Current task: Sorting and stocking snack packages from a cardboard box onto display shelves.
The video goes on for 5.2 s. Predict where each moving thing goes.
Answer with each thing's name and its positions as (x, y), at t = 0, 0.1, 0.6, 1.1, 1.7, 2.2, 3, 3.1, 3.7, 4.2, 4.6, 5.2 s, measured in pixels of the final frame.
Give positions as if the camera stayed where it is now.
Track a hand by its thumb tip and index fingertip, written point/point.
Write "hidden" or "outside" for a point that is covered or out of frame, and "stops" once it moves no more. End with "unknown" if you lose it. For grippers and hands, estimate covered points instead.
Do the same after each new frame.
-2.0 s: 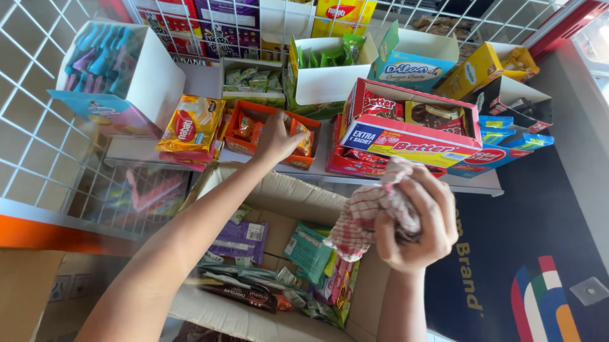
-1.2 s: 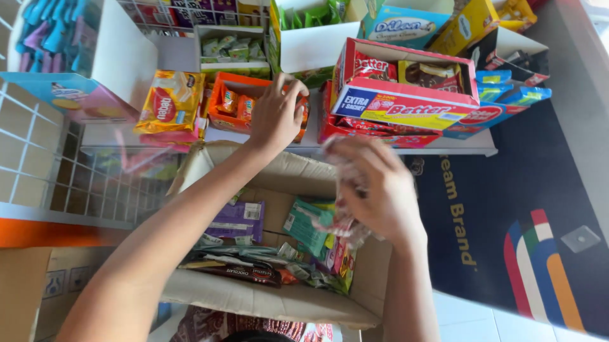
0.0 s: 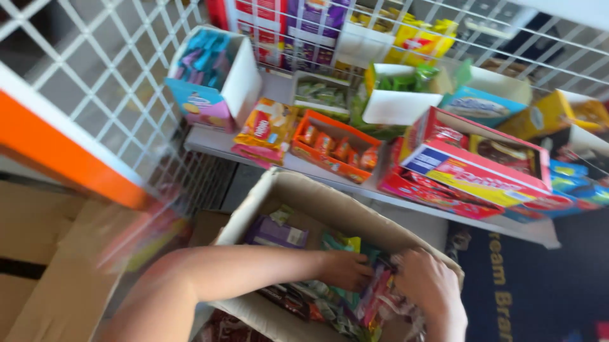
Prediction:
red and white checkered cloth: (400, 302) (398, 295) (408, 287) (400, 286) (399, 294) (398, 296) (386, 320) stops
green and teal Nabati wafer packets: (341, 249) (338, 248) (351, 219) (292, 92) (262, 116) (276, 123) stops
black and white chocolate stick packs: (279, 298) (279, 298) (279, 298) (279, 298) (279, 298) (279, 298) (279, 298) (279, 298) (279, 298) (279, 298) (285, 301) (293, 306)
left hand: (349, 285)/(354, 285) (347, 280)/(360, 286) (344, 214)/(355, 181) (286, 114)/(285, 87) (273, 159)/(273, 128) (362, 200)/(368, 182) (305, 269)/(311, 267) (305, 279)/(315, 272) (312, 286)/(325, 272) (304, 292)/(308, 285) (320, 310)/(324, 298) (300, 307)/(300, 307)
right hand: (403, 273)/(406, 266) (405, 273)/(404, 261) (409, 267)/(400, 240) (394, 270)/(382, 240) (392, 275)/(381, 249) (392, 267)/(384, 241) (389, 284)/(383, 278) (390, 283)/(383, 277) (389, 282)/(381, 273) (390, 284)/(382, 275) (391, 281)/(380, 271) (388, 282)/(376, 269)

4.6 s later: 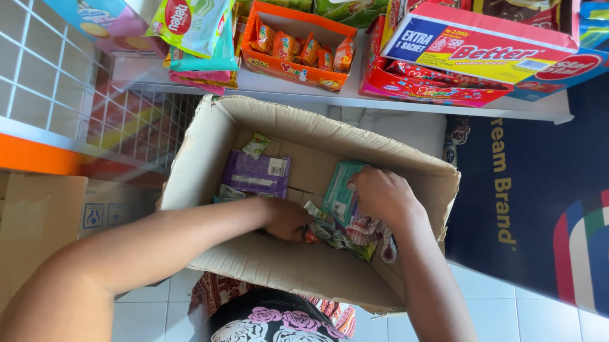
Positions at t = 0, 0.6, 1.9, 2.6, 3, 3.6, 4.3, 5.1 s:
red and white checkered cloth: (369, 232) (368, 233) (370, 223) (324, 231) (327, 211) (295, 197) (321, 211) (318, 206)
black and white chocolate stick packs: (273, 231) (280, 234) (314, 191) (302, 179) (296, 136) (285, 139) (247, 130) (272, 140)
left hand: (301, 235)/(306, 223) (282, 236)/(283, 235) (324, 194)/(328, 186) (331, 146)/(330, 136) (298, 120)/(317, 109) (273, 100)/(286, 90) (217, 75)/(244, 72) (264, 86)/(276, 82)
right hand: (369, 197)/(357, 188) (365, 198)/(353, 187) (356, 195)/(342, 177) (293, 203)/(292, 172) (298, 149)/(311, 153) (286, 152)/(293, 119) (285, 166)/(305, 145) (284, 167)/(296, 166)

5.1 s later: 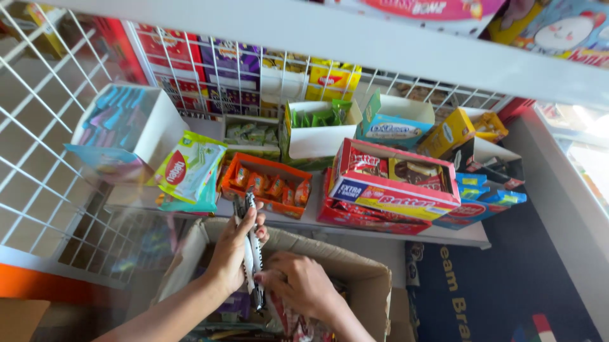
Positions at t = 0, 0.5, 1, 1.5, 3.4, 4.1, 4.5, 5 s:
red and white checkered cloth: (288, 312) (291, 309) (277, 312) (291, 326) (314, 295) (324, 309) (332, 326) (323, 317)
black and white chocolate stick packs: (251, 249) (250, 236) (241, 238) (246, 224) hidden hidden hidden hidden
left hand: (251, 211)/(260, 207) (241, 220)/(251, 205) (246, 226)/(252, 208) (268, 249)/(269, 216) unknown
right hand: (261, 276)/(272, 275) (259, 296)/(269, 269) (249, 295)/(269, 272) (263, 286)/(274, 269) (297, 269)/(310, 234) (308, 268)/(318, 233) (323, 277)/(314, 247) (278, 327)/(281, 316)

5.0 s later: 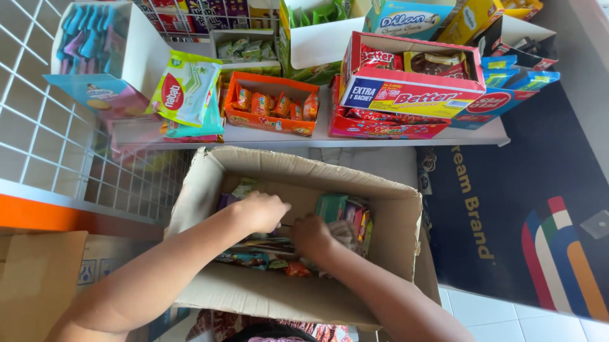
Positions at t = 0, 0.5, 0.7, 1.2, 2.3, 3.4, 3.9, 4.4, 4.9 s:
red and white checkered cloth: (341, 236) (339, 234) (348, 246) (331, 213) (340, 246) (344, 186) (370, 185) (350, 202) (333, 217)
brown Selamat chocolate wafer pack: (265, 247) (281, 248) (320, 230) (354, 152) (281, 129) (308, 184) (334, 187) (334, 174) (320, 177)
left hand: (279, 227)/(284, 212) (298, 205)/(307, 191) (296, 164)/(301, 147) (308, 167)/(317, 142) (269, 137)/(276, 116) (304, 177)/(319, 169) (316, 197)/(328, 183) (306, 191)/(316, 162) (308, 201)/(321, 165)
right hand: (300, 248)/(301, 239) (298, 239)/(300, 235) (320, 228)/(320, 216) (315, 189)/(319, 173) (299, 200)/(302, 189) (339, 163)/(346, 160) (368, 155)/(384, 150) (347, 174)/(357, 167) (331, 186)/(336, 180)

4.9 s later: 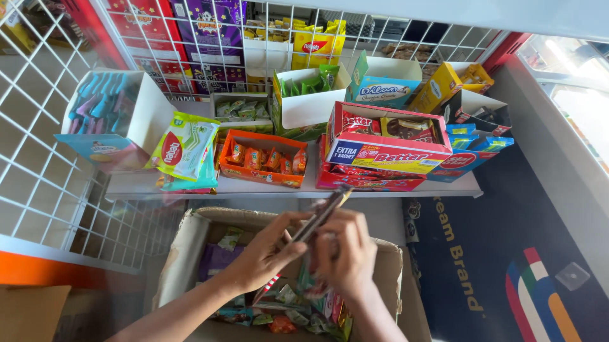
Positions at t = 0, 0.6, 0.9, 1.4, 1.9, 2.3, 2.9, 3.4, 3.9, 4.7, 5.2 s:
red and white checkered cloth: (324, 261) (328, 268) (335, 238) (309, 254) (336, 248) (369, 244) (557, 172) (510, 140) (553, 145) (302, 290) (274, 306)
brown Selamat chocolate wafer pack: (306, 236) (293, 210) (303, 229) (292, 216) (300, 228) (316, 245) (559, 104) (508, 107) (484, 113) stops
left hand: (301, 246)/(312, 212) (279, 208)/(295, 207) (292, 222)/(311, 219) (284, 214)/(295, 208) (289, 220)/(306, 225) (308, 239)/(322, 239) (301, 236)/(307, 212) (302, 235)/(309, 214) (297, 227)/(304, 205) (284, 231)/(297, 215) (293, 241)/(304, 230)
right hand: (321, 232)/(325, 226) (276, 270)/(282, 263) (326, 228)/(332, 223) (286, 279)/(292, 275) (322, 239)/(318, 228) (369, 204)/(371, 194) outside (536, 99)/(540, 95) (509, 103)/(512, 98) (264, 290)/(265, 284) (292, 239)/(295, 227)

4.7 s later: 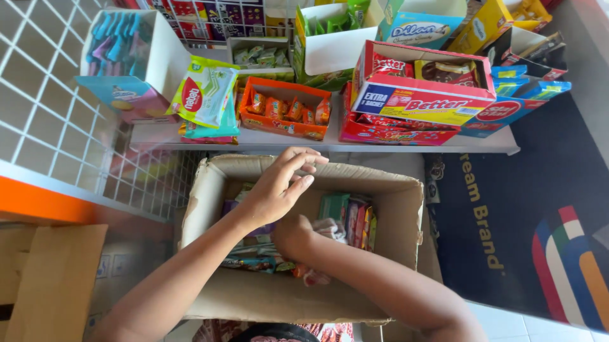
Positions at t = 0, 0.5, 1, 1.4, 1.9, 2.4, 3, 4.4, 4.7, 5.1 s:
red and white checkered cloth: (324, 242) (297, 254) (332, 247) (439, 231) (421, 131) (391, 182) (324, 202) (399, 233) (392, 254) (330, 242)
purple Nabati wafer packet: (245, 219) (245, 219) (287, 225) (338, 194) (317, 154) (299, 146) (190, 82) (196, 96) stops
left hand: (310, 180)/(324, 163) (320, 190)/(332, 178) (310, 189)/(320, 172) (300, 161)/(311, 150) (293, 160)/(282, 125) (273, 133)/(278, 125) (192, 91)/(161, 75) (316, 169)/(325, 157) (311, 168)/(317, 154) (316, 182)/(320, 168)
right hand: (286, 240)/(286, 235) (315, 191)/(319, 179) (297, 210)/(297, 197) (401, 198)/(395, 183) (410, 104)/(433, 93) (328, 155)/(332, 147) (308, 194)/(322, 191) (365, 203)/(364, 200) (350, 225)/(347, 214) (289, 253)/(292, 248)

